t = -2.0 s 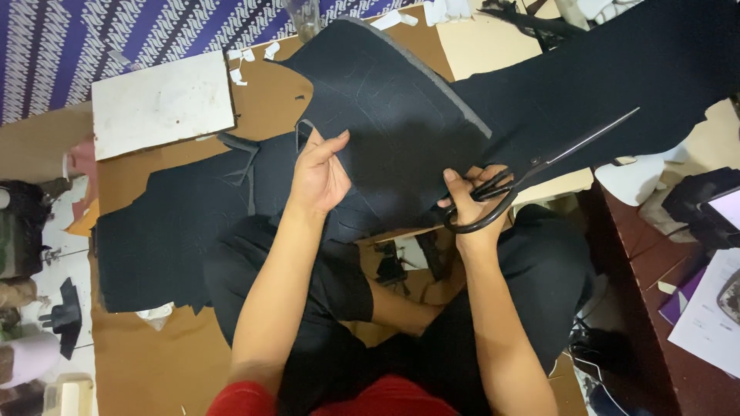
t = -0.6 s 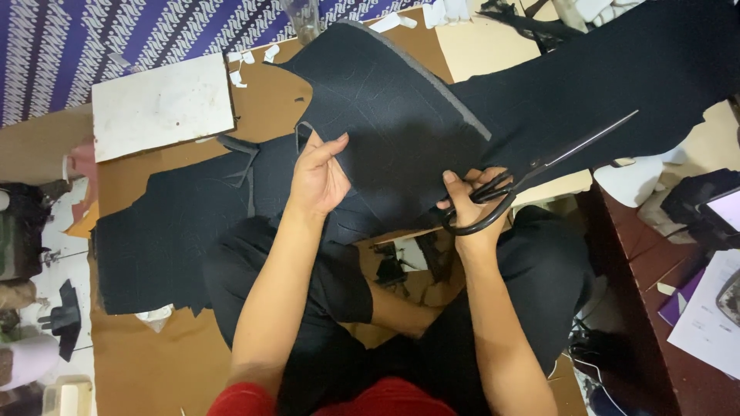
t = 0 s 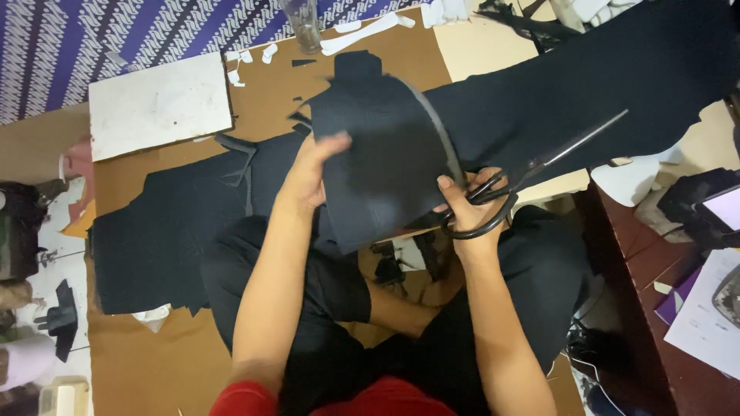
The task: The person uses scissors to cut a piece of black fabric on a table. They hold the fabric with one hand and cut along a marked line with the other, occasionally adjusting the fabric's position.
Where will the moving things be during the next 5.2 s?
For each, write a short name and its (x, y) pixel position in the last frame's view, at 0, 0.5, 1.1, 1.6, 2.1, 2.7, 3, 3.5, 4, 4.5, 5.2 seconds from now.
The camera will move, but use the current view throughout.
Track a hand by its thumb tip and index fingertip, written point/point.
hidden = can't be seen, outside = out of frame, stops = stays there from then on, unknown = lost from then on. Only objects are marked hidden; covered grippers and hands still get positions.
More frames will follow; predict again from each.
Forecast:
black-handled scissors: (520, 178) (504, 152) (399, 213) (409, 202) (410, 201) (409, 202) (410, 205) (404, 244) (401, 229) (398, 221) (399, 220)
marked black fabric piece with grey edge: (382, 159) (382, 146) (334, 111) (352, 118) (353, 118) (353, 117) (356, 118) (428, 134) (425, 146) (420, 138) (414, 139)
left hand: (351, 142)/(350, 115) (397, 153)/(392, 128) (364, 136)/(356, 117) (384, 141)/(382, 129) (381, 148)/(381, 136) (383, 151)/(383, 137) (387, 152)/(382, 135) (379, 149)/(375, 117) (382, 155)/(384, 139) (396, 161)/(399, 132) (394, 165)/(394, 132)
right hand: (443, 175)/(476, 178) (438, 159)/(460, 162) (385, 229)/(383, 235) (391, 216)/(393, 226) (397, 213)/(392, 226) (389, 216)/(398, 242) (392, 217)/(398, 244) (378, 288)/(403, 270) (407, 229)/(384, 263) (390, 230)/(378, 250) (393, 232)/(386, 251)

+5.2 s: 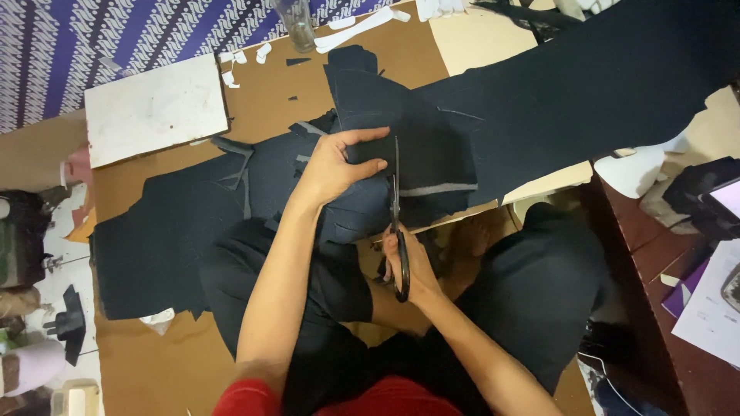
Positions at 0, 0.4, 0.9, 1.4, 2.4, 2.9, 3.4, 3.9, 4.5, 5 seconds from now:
black-handled scissors: (397, 218) (397, 218) (398, 215) (398, 216) (401, 209) (406, 203) (406, 205) (391, 194) stops
marked black fabric piece with grey edge: (408, 136) (408, 137) (409, 138) (409, 138) (413, 147) (423, 150) (407, 143) (397, 124) (393, 133) (394, 139)
left hand: (389, 164)/(388, 130) (389, 164)/(388, 130) (392, 168)/(389, 133) (390, 166)/(390, 131) (393, 161)/(385, 118) (396, 177)/(393, 120) (371, 169)/(350, 82) (365, 123)/(342, 110) (363, 126)/(355, 120) (363, 132)/(356, 128)
right hand: (390, 231)/(384, 250) (389, 233)/(385, 252) (392, 228)/(387, 252) (386, 229)/(390, 255) (395, 222)/(388, 249) (409, 217)/(390, 235) (414, 224)/(398, 243) (383, 215)/(374, 239) (387, 217)/(378, 234) (379, 219)/(382, 247)

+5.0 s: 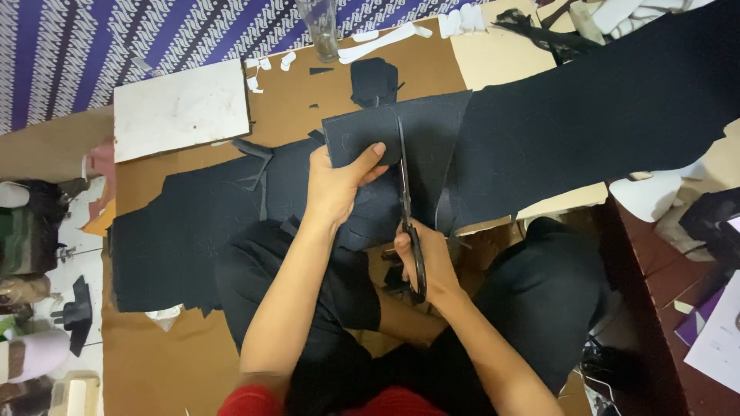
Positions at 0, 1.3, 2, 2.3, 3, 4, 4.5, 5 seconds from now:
marked black fabric piece with grey edge: (416, 150) (433, 174) (431, 177) (435, 181) (433, 187) (428, 191) (422, 192) (420, 193)
small black fabric cutout: hidden (379, 157) (372, 149) (376, 153) (369, 153) (367, 143) stops
left hand: (386, 142)/(379, 138) (393, 171)/(391, 157) (391, 149)/(381, 137) (393, 155)/(387, 147) (391, 153)/(385, 136) (390, 154)/(370, 106) (383, 156)/(366, 103) (378, 160)/(365, 105)
right hand: (397, 228)/(397, 256) (412, 222)/(398, 240) (416, 227)/(397, 245) (417, 230)/(393, 235) (417, 235)/(399, 250) (408, 237)/(398, 252) (397, 239)/(402, 263) (392, 241)/(401, 263)

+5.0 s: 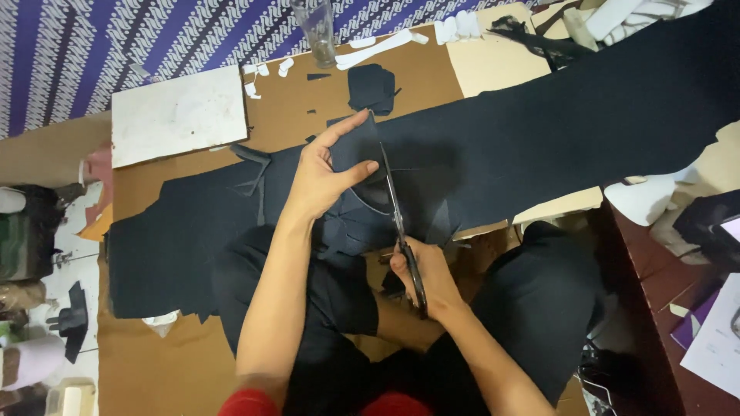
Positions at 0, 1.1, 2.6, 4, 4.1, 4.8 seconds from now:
black-handled scissors: (399, 225) (403, 216) (413, 211) (412, 212) (411, 217) (410, 219)
marked black fabric piece with grey edge: (416, 196) (410, 202) (423, 206) (420, 210) stops
small black fabric cutout: (358, 150) (369, 163) (383, 166) (382, 165) (377, 161) (374, 161)
left hand: (374, 164)/(361, 109) (394, 186)/(385, 123) (406, 195)/(399, 132) (409, 195)/(400, 133) (401, 190)/(391, 128) (400, 188)/(388, 125)
right hand: (389, 245)/(398, 266) (384, 242)/(399, 265) (410, 238)/(393, 234) (407, 234)/(400, 255) (404, 238)/(402, 260) (402, 238)/(404, 261)

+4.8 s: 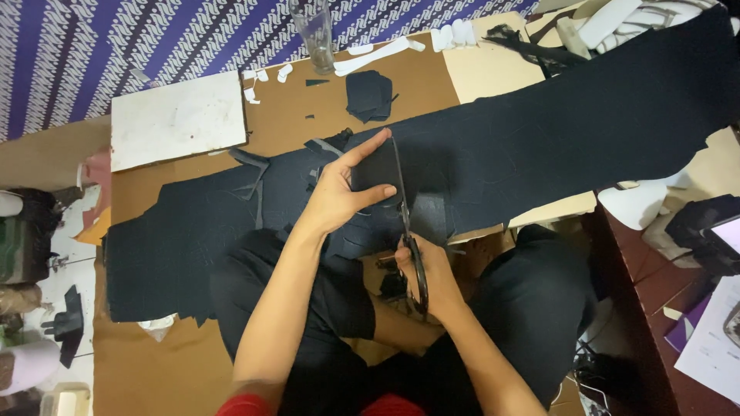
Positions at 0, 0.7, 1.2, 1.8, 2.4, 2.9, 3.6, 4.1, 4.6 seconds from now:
black-handled scissors: (407, 223) (417, 213) (424, 211) (429, 210) (429, 213) (495, 204) (479, 207) (471, 206) (467, 203)
marked black fabric piece with grey edge: (414, 216) (387, 234) stops
small black fabric cutout: (372, 166) (364, 159) (367, 116) (375, 100) (378, 107) (378, 107) (376, 104) (375, 99) (371, 95)
left hand: (398, 192)/(386, 131) (367, 160)/(336, 138) (362, 129)/(357, 129) (363, 79)/(374, 62) (383, 83)/(393, 75) (466, 190)/(445, 162) (365, 102)/(366, 101) (369, 99)/(366, 89) (366, 93)/(358, 67)
right hand: (399, 242)/(401, 265) (407, 221)/(401, 252) (415, 216)/(405, 246) (423, 216)/(409, 249) (421, 217)/(409, 250) (490, 212)/(453, 229) (479, 214)/(444, 240) (472, 211)/(440, 234) (463, 208)/(435, 240)

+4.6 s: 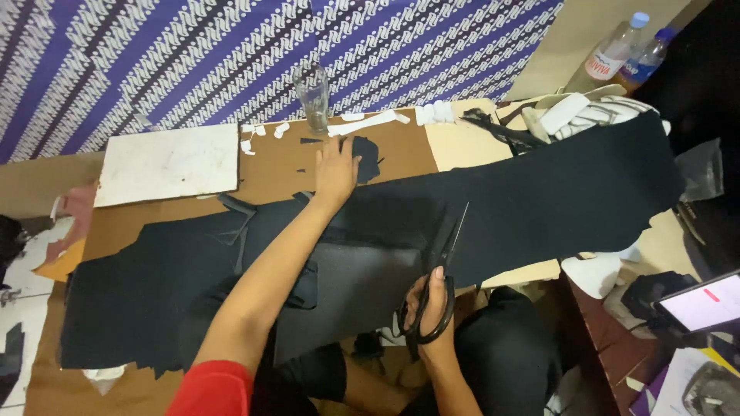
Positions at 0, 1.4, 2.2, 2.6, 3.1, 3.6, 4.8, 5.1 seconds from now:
black-handled scissors: (444, 263) (447, 252) (504, 258) (496, 261) (491, 256) (484, 243) (407, 287) (413, 282)
marked black fabric piece with grey edge: (353, 291) (358, 306) (421, 279) (374, 243) (416, 252) (382, 244) (364, 202) (371, 206)
small black fabric cutout: (361, 158) (355, 175) (355, 175) (355, 175) (355, 175) hidden hidden hidden
left hand: (357, 156)/(351, 133) (365, 254)/(364, 248) (394, 298)/(403, 259) (412, 285)/(424, 277) (389, 243)/(359, 196) (376, 232)/(366, 213) (344, 214)/(337, 190) (354, 220)/(350, 197)
right hand: (441, 268)/(414, 297) (410, 269)/(429, 276) (449, 253)/(473, 261) (500, 263)/(463, 256) (433, 255)/(462, 250) (430, 256)/(458, 252) (410, 302)/(378, 295) (417, 292)/(379, 289)

